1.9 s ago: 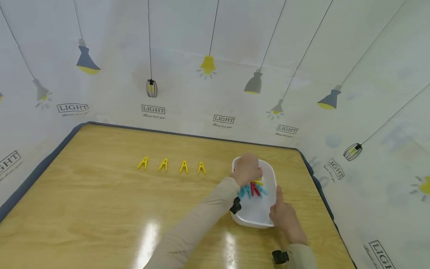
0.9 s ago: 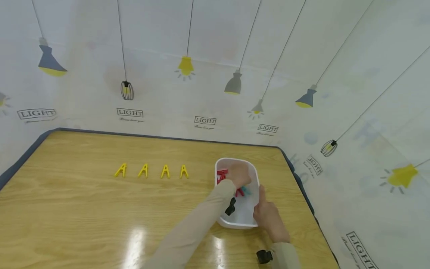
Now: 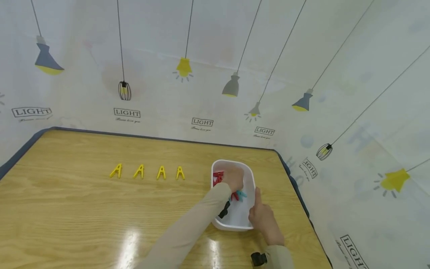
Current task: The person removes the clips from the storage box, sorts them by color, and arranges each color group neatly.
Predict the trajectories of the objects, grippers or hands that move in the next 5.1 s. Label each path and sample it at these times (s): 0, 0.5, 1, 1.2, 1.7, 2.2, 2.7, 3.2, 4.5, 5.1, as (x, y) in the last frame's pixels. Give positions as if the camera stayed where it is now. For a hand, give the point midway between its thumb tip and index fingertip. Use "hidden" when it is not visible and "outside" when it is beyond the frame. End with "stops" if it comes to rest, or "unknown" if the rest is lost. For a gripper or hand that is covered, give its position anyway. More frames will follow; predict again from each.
yellow clothespin: hidden hidden hidden hidden hidden (239, 173) (229, 162) (218, 158) (198, 173) (198, 174)
left hand: (237, 179) (236, 177) (233, 171) (230, 171) (231, 173) (232, 167) (225, 159) (214, 155) (194, 174) (194, 174)

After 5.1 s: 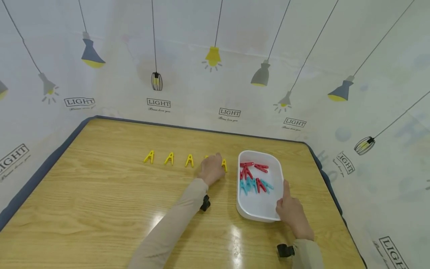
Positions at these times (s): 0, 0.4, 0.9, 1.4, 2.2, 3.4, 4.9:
red clothespin: (247, 164) (247, 164) (247, 164) (247, 164) (247, 164) hidden (264, 150)
left hand: (221, 164) (225, 161) (249, 156) (268, 161) (262, 167) (265, 160) (257, 149)

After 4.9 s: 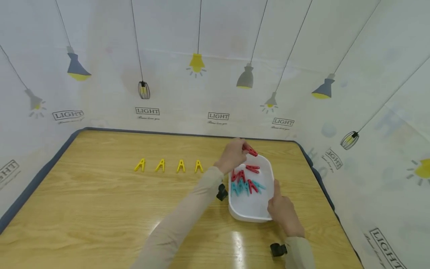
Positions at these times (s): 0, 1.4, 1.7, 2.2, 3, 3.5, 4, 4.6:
red clothespin: (251, 150) (195, 146) (183, 149) (150, 154) (132, 176) (135, 178) (135, 178) (132, 181)
left hand: (246, 150) (194, 148) (180, 151) (149, 156) (133, 178) (137, 182) (137, 181) (164, 165)

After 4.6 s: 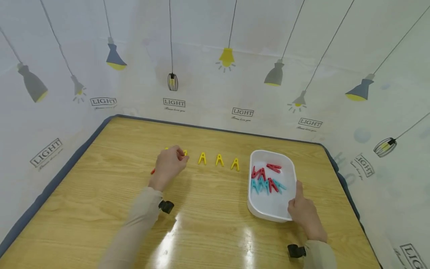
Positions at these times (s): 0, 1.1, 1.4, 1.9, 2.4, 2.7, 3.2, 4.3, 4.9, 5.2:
red clothespin: (273, 167) (273, 167) (273, 167) (276, 168) (278, 169) (279, 169) (281, 166) hidden (282, 170) (279, 166)
left hand: (188, 156) (258, 155) (270, 159) (275, 165) (275, 167) (274, 165) (278, 163) (281, 170) (277, 168) (276, 164)

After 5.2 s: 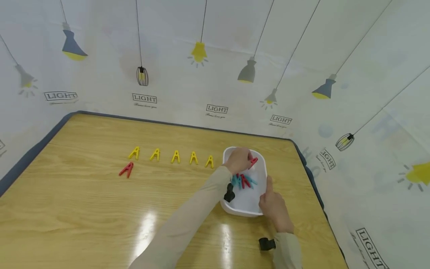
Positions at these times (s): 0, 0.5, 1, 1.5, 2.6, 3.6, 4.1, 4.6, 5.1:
red clothespin: (253, 162) (252, 158) (239, 148) (227, 141) (194, 140) (156, 153) (151, 164) (149, 168) (150, 168)
left hand: (250, 160) (249, 156) (236, 146) (225, 139) (193, 139) (157, 151) (150, 163) (151, 166) (154, 160)

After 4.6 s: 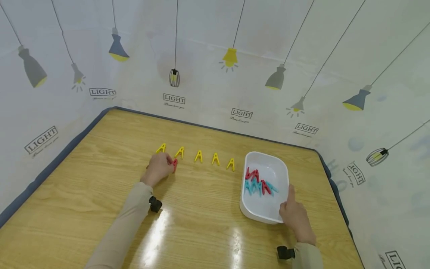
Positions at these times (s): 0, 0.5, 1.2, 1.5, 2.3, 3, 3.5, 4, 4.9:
red clothespin: (255, 175) (255, 175) (255, 175) (255, 175) (255, 175) hidden hidden hidden (269, 167)
left hand: (176, 163) (179, 157) (204, 152) (218, 151) (256, 158) (265, 165) (261, 168) (260, 169) (265, 167)

